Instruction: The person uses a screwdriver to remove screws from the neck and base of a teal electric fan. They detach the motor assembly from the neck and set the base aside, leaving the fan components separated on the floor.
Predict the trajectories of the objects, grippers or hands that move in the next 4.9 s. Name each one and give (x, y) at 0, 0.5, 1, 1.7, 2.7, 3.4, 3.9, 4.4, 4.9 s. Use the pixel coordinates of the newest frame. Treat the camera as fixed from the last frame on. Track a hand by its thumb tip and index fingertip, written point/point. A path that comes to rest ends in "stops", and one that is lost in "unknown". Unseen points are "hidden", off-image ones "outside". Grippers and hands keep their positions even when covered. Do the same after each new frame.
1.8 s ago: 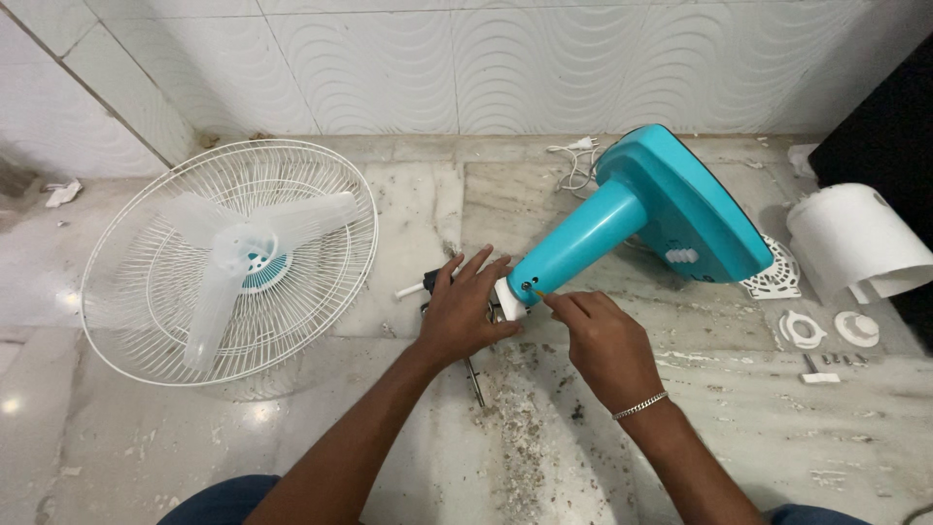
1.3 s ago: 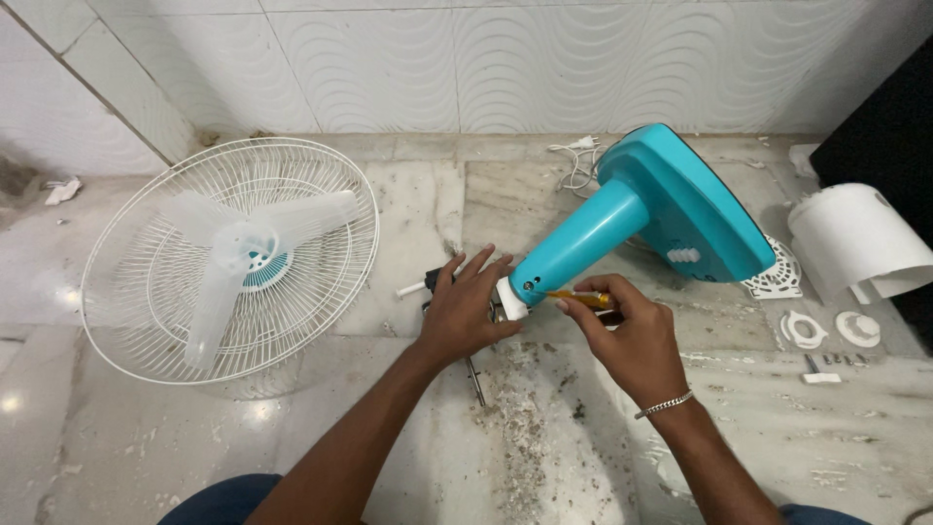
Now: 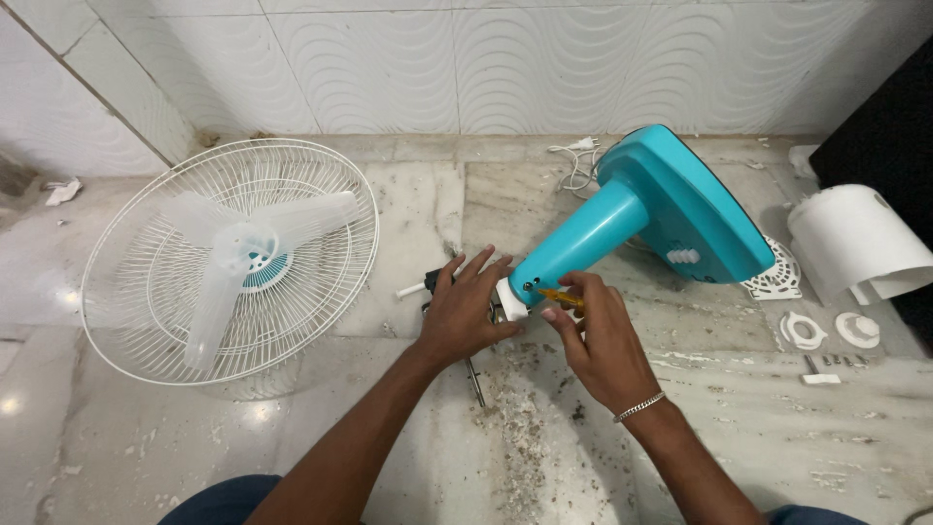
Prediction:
right hand: (549, 311)/(566, 281) (555, 302)/(575, 281) (564, 301)/(568, 283) (564, 302)/(578, 283) (557, 305)/(566, 283) (574, 321)/(550, 303) (552, 315)/(551, 291) (565, 299)/(582, 281) (565, 297)/(576, 281)

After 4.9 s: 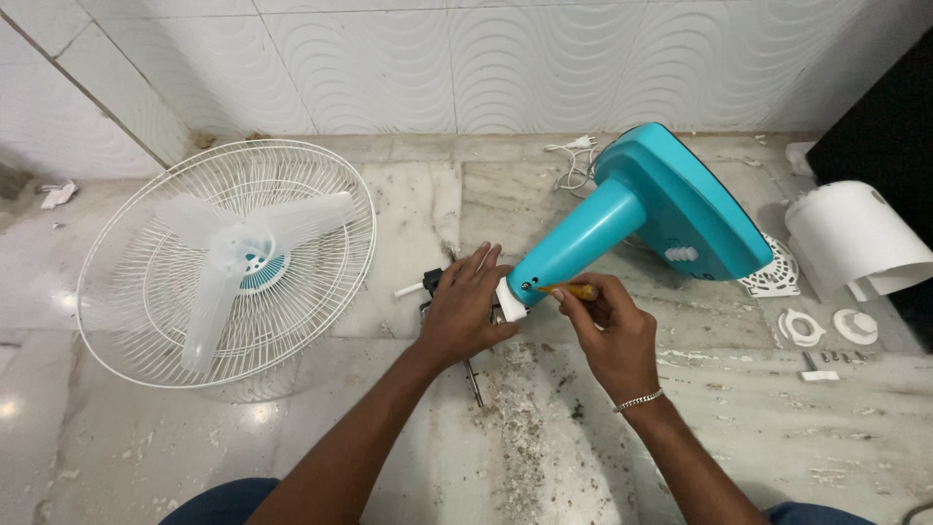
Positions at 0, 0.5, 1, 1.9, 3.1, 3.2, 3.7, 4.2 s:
yellow-handled screwdriver: (571, 290) (559, 299) (540, 296) (570, 296) (550, 301) stops
right hand: (561, 296)/(572, 280) (556, 310)/(559, 286) (573, 319)/(547, 298) (556, 301)/(573, 286) (573, 310)/(557, 289) (575, 310)/(560, 289) (582, 315)/(552, 295) (584, 315)/(557, 295)

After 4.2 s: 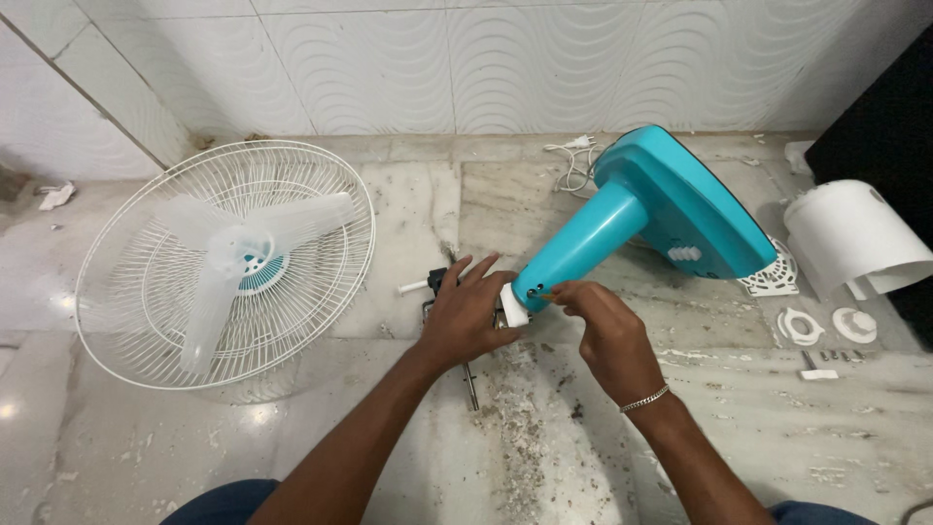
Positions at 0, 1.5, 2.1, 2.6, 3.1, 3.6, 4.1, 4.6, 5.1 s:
yellow-handled screwdriver: (550, 296) (570, 295) (546, 296) (553, 293) (572, 295) (576, 296) (576, 296) (575, 298) (549, 296)
right hand: (587, 315)/(559, 296) (557, 305)/(575, 288) (562, 310)/(559, 289) (580, 310)/(563, 290) (562, 298)/(577, 284) (560, 300)/(579, 288) (558, 303)/(578, 291) (557, 302)/(575, 291) (564, 309)/(561, 291)

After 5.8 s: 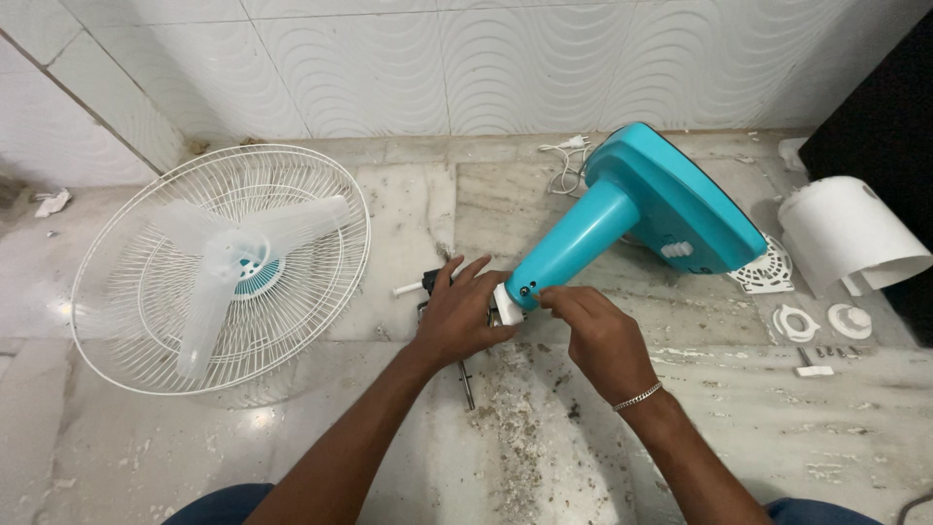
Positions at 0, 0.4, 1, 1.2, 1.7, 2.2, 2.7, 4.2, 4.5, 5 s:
yellow-handled screwdriver: (536, 298) (547, 295) (564, 292) (577, 294) (569, 293) (560, 294) (539, 293) (568, 294) (569, 295) (561, 297)
right hand: (572, 311)/(545, 296) (572, 311)/(545, 298) (566, 301)/(575, 282) (561, 298)/(579, 287) (554, 301)/(572, 286) (548, 304)/(567, 286) (569, 312)/(548, 294) (555, 301)/(571, 287) (555, 301)/(569, 287) (546, 309)/(565, 290)

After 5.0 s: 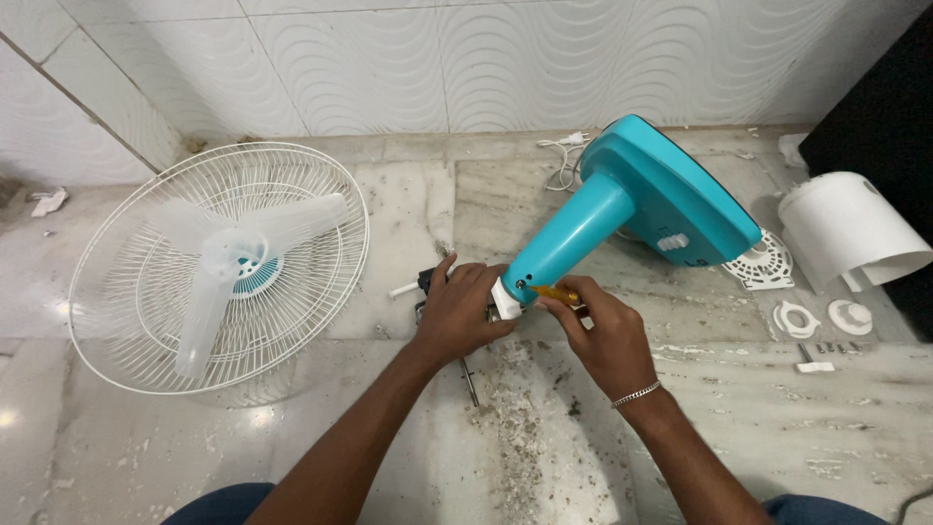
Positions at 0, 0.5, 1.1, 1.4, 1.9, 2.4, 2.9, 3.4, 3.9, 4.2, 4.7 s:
yellow-handled screwdriver: (557, 295) (539, 294) (567, 290) (581, 288) (607, 285) (649, 379) stops
left hand: (512, 329)/(505, 269) (512, 330)/(505, 271) (516, 331)/(508, 272) (511, 335)/(507, 276) (515, 337)/(506, 275) (516, 330)/(507, 270) (515, 320)/(499, 269) (519, 319)/(511, 267) (513, 326)/(508, 274) (512, 329)/(506, 272) (509, 360)/(515, 290)
right hand: (542, 308)/(561, 288) (566, 311)/(543, 292) (568, 312)/(543, 296) (565, 325)/(539, 319) (591, 280)/(607, 261) (621, 356)/(633, 335) (622, 280)/(624, 296) (606, 290)/(608, 294) (598, 297)/(600, 295) (663, 253)/(690, 241) (662, 260)/(719, 227)

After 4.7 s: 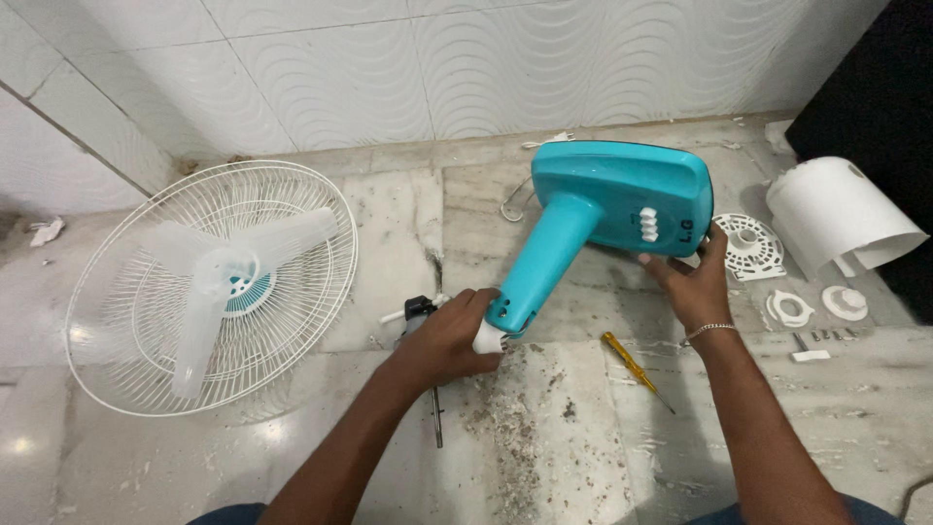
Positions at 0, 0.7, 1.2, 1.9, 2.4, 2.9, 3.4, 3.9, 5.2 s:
left hand: (495, 365)/(498, 295) (504, 322)/(481, 286) (493, 323)/(487, 298) (499, 322)/(488, 297) (504, 322)/(488, 297) (497, 323)/(488, 295) stops
right hand: (643, 258)/(697, 222) (656, 225)/(700, 198) (655, 235)/(707, 186) (528, 313)/(514, 321) (518, 311)/(512, 320) (523, 310)/(517, 318) (520, 311)/(514, 320) (516, 321)/(521, 314) (520, 313)/(510, 323)

